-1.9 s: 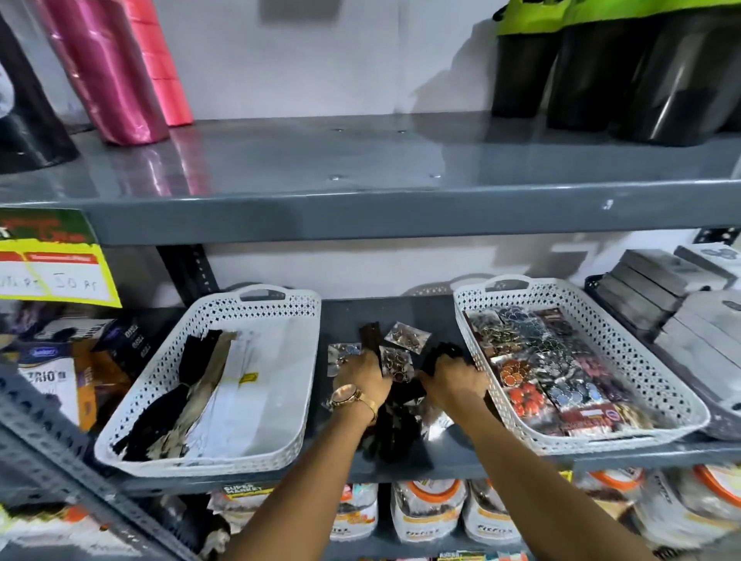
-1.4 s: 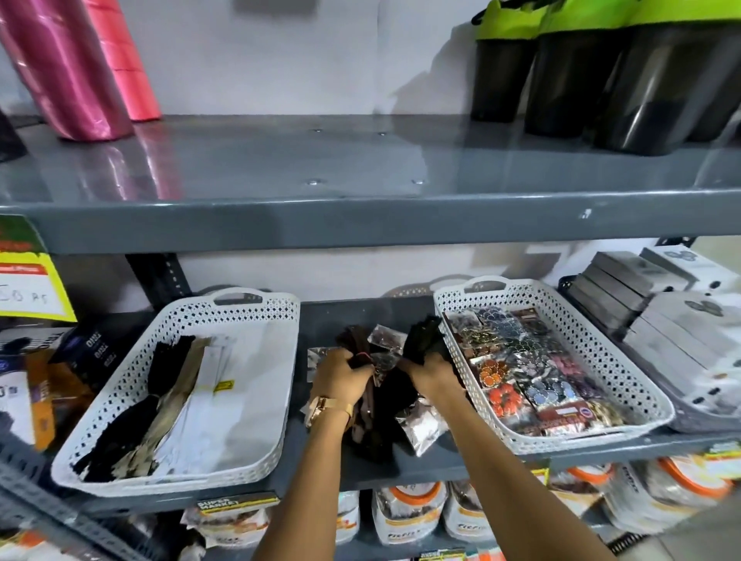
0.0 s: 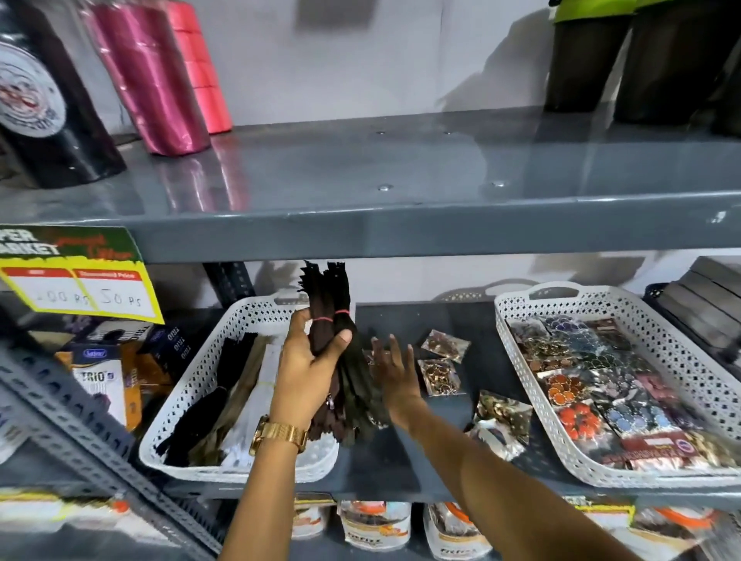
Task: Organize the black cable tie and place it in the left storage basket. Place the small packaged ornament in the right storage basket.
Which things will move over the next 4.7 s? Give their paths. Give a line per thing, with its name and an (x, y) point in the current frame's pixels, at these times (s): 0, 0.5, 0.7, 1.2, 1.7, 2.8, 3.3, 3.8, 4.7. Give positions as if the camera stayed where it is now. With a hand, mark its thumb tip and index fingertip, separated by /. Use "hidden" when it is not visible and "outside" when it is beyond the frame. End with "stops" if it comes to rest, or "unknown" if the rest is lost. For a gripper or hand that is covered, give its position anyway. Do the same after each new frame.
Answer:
brown zipper bundle: (321, 347) (362, 362) (379, 368) (386, 389) (394, 378) (364, 391) stops
black zipper bundle: (350, 347) (388, 365) (405, 371) (407, 393) (417, 391) (394, 398) stops
pink ornament packet: (496, 440) (496, 440) (496, 440) (496, 440) (496, 440) (496, 440) (496, 440) (496, 440) (511, 419)
dark blue ornament packet: (376, 368) (427, 383) (445, 402) (448, 390) (448, 369) (452, 364) (455, 362) (540, 373) (629, 393)
light blue ornament packet: (446, 345) (475, 348) (488, 364) (485, 361) (452, 347) hidden hidden (461, 365) (470, 364)
left hand: (348, 332)/(326, 313) (392, 347)/(373, 332) (405, 355)/(389, 337) (410, 372)/(381, 344) (396, 377)/(373, 340) (425, 398)/(405, 365) (425, 399)/(403, 365) (462, 386)/(447, 361) (498, 429)/(497, 401)
right hand: (372, 380)/(365, 348) (408, 371)/(435, 344) (425, 383)/(450, 348) (444, 407)/(461, 359) (442, 384)/(456, 348) (432, 375)/(452, 356) (437, 363)/(454, 341) (527, 379)/(518, 361) (646, 391)/(640, 378)

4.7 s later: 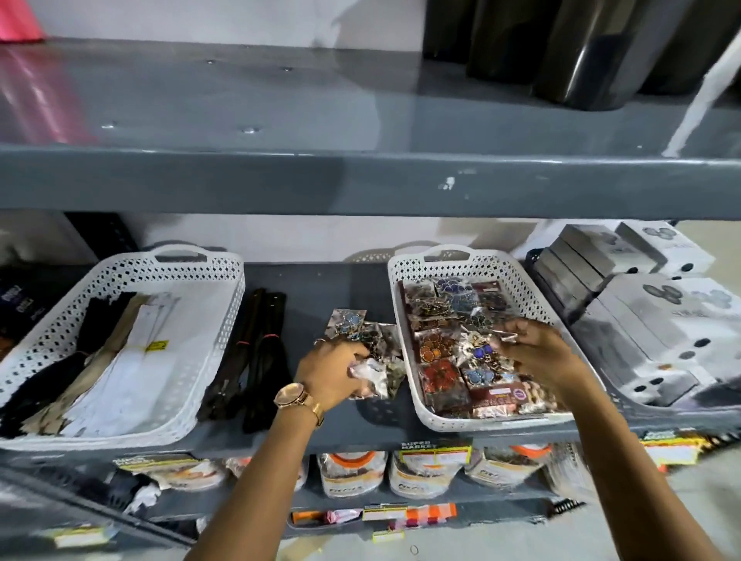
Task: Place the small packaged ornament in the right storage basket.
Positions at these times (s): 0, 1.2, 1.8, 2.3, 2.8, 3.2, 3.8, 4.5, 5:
pink ornament packet: (368, 376) (447, 385) stops
gold ornament packet: (393, 370) (393, 370) (393, 370) (393, 370) (393, 370) (384, 376) (316, 308) (424, 269) (442, 310)
dark blue ornament packet: (482, 349) hidden (494, 371) stops
light blue ornament packet: (346, 324) (356, 321) (336, 318) (428, 301) (433, 352) stops
copper ornament packet: (380, 340) (380, 340) (380, 340) (380, 340) (380, 340) (380, 340) (380, 344) (467, 272) (474, 311)
left hand: (365, 385)/(369, 359) (356, 315)/(345, 312) (341, 320)/(325, 318) (428, 309)/(430, 292) (414, 304)/(395, 301) (380, 371)/(360, 342) (321, 307)/(311, 307) (404, 270)/(405, 260) (424, 304)/(426, 293)
right hand: (492, 348)/(491, 336) (392, 322)/(396, 318) (372, 343)/(376, 318) (469, 282)/(477, 284) (449, 293)/(458, 290) (381, 317)/(371, 298) (374, 332)/(368, 317) (456, 264)/(447, 259) (464, 307)/(461, 303)

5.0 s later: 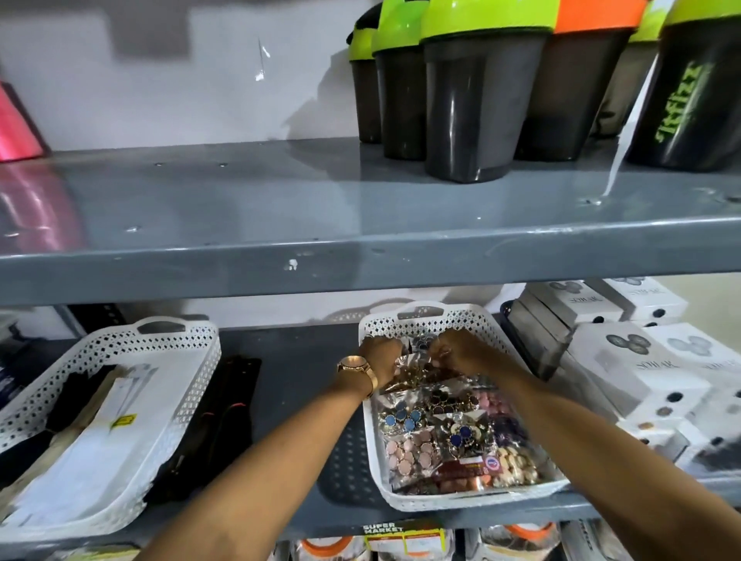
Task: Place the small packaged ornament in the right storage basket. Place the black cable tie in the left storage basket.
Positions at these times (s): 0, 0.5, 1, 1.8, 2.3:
brown zipper bundle: (206, 422) (206, 422) (206, 405) (101, 361) (125, 430)
black zipper bundle: (234, 419) (234, 419) (189, 428) outside (58, 435)
gold ornament packet: (408, 370) (399, 375) (391, 379) stops
left hand: (391, 365)/(395, 353) (265, 369)/(256, 344) (217, 413)/(220, 398) (83, 358)/(126, 333) (126, 446)/(144, 416)
right hand: (436, 366)/(434, 362) (330, 345)/(326, 343) (252, 417)/(264, 411) (154, 342)/(161, 325) (126, 458)/(156, 423)

